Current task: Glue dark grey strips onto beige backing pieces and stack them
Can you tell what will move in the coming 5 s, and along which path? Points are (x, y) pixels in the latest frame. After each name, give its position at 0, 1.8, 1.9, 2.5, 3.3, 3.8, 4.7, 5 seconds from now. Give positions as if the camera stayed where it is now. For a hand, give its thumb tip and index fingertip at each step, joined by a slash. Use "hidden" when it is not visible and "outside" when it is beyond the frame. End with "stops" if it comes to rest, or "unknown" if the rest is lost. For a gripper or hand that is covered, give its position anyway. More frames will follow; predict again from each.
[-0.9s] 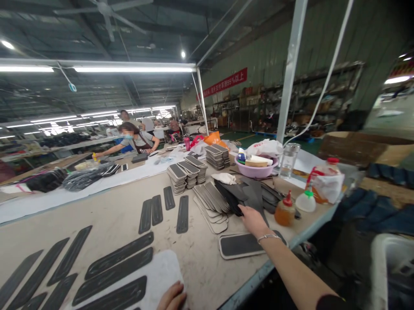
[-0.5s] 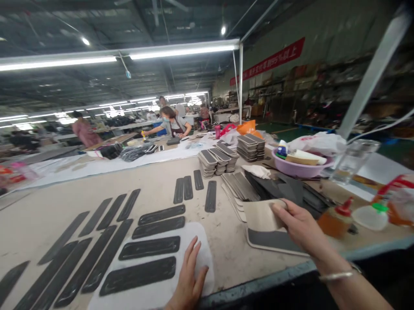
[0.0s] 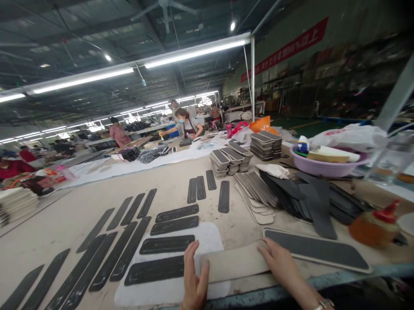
beige backing piece: (234, 263) (238, 270) stops
dark grey strip: (192, 190) (225, 253) (228, 248) (237, 266) stops
right hand: (261, 247)/(258, 241) (266, 240)/(264, 249) (269, 241)/(272, 255) (275, 266)/(277, 264) (271, 264)/(275, 267) stops

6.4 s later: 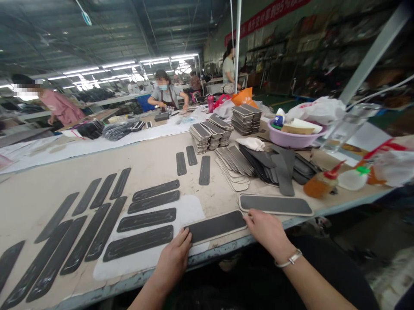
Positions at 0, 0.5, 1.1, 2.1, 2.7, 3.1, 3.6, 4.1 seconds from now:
beige backing piece: (216, 228) (216, 228) (216, 228) (223, 231) (281, 205) (284, 204) (273, 200) (273, 200)
dark grey strip: (216, 226) (216, 226) (216, 226) (220, 229) (278, 204) (284, 203) (273, 199) (273, 199)
left hand: (187, 246)/(193, 234) (185, 247)/(193, 234) (215, 242)/(212, 219) (200, 233)/(197, 231) (262, 194)/(253, 201) (270, 210)/(266, 191) (255, 183)/(254, 179) (254, 160)/(256, 162)
right hand: (245, 217)/(247, 217) (209, 250)/(207, 223) (227, 238)/(226, 213) (248, 216)/(249, 205) (319, 199)/(312, 203) (308, 201)/(314, 199) (297, 196)/(301, 188) (280, 196)/(276, 185)

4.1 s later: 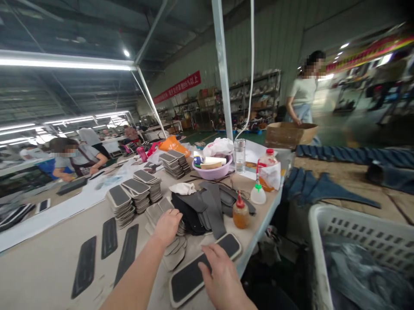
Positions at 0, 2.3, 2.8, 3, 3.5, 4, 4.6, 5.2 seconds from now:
beige backing piece: (163, 217) outside stops
dark grey strip: (85, 266) (70, 272) outside outside outside outside outside outside
left hand: (179, 217)/(183, 218) (66, 288)/(67, 289) unknown

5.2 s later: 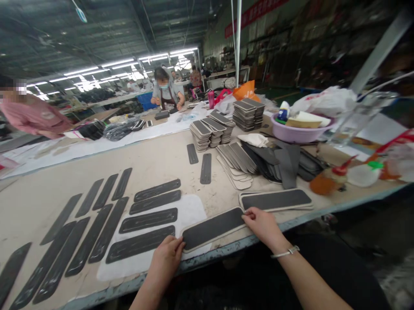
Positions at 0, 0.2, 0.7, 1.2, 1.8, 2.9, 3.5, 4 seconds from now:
left hand: (183, 242)/(186, 240) (183, 240)/(185, 241) (181, 241)/(184, 235) (181, 243)/(187, 238) (181, 244)/(187, 237) (180, 245)/(188, 239) (181, 243)/(185, 236) (207, 258)/(201, 228)
right hand: (246, 216)/(246, 216) (247, 216)/(245, 216) (247, 217)/(245, 217) (246, 217)/(245, 218) (247, 217)/(245, 218) (203, 252)/(201, 224) (227, 238)/(228, 213) (227, 240)/(227, 214)

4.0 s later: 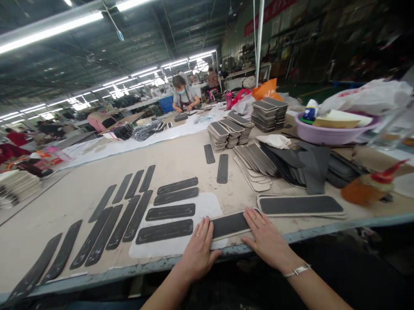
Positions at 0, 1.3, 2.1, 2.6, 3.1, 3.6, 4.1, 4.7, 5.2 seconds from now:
beige backing piece: (301, 206) (287, 204) (303, 205) stops
dark grey strip: (301, 205) (288, 203) (303, 204) stops
beige backing piece: (230, 226) (297, 207) hidden hidden hidden hidden hidden hidden hidden
dark grey strip: (230, 224) (294, 204) (303, 204) stops
beige backing piece: hidden hidden hidden hidden (272, 154) (289, 137) (230, 228) (224, 243) (224, 243)
left hand: (222, 251)/(217, 223) (263, 196)/(254, 204) (287, 173)/(290, 169) unknown
right hand: (242, 238)/(242, 213) (347, 195)/(334, 197) (310, 200)/(300, 193) unknown

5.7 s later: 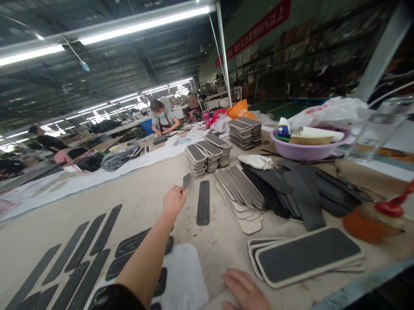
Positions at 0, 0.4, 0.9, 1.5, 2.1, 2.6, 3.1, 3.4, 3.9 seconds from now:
dark grey strip: (186, 181) (171, 250) outside outside outside outside outside outside outside
left hand: (183, 192)/(184, 193) outside/(115, 302) outside outside outside outside outside outside outside
right hand: (230, 301)/(223, 279) (247, 271)/(239, 251) outside outside/(253, 309) outside/(253, 304) outside/(252, 308) outside/(253, 308) (254, 309)/(253, 307) (252, 309)/(253, 304)

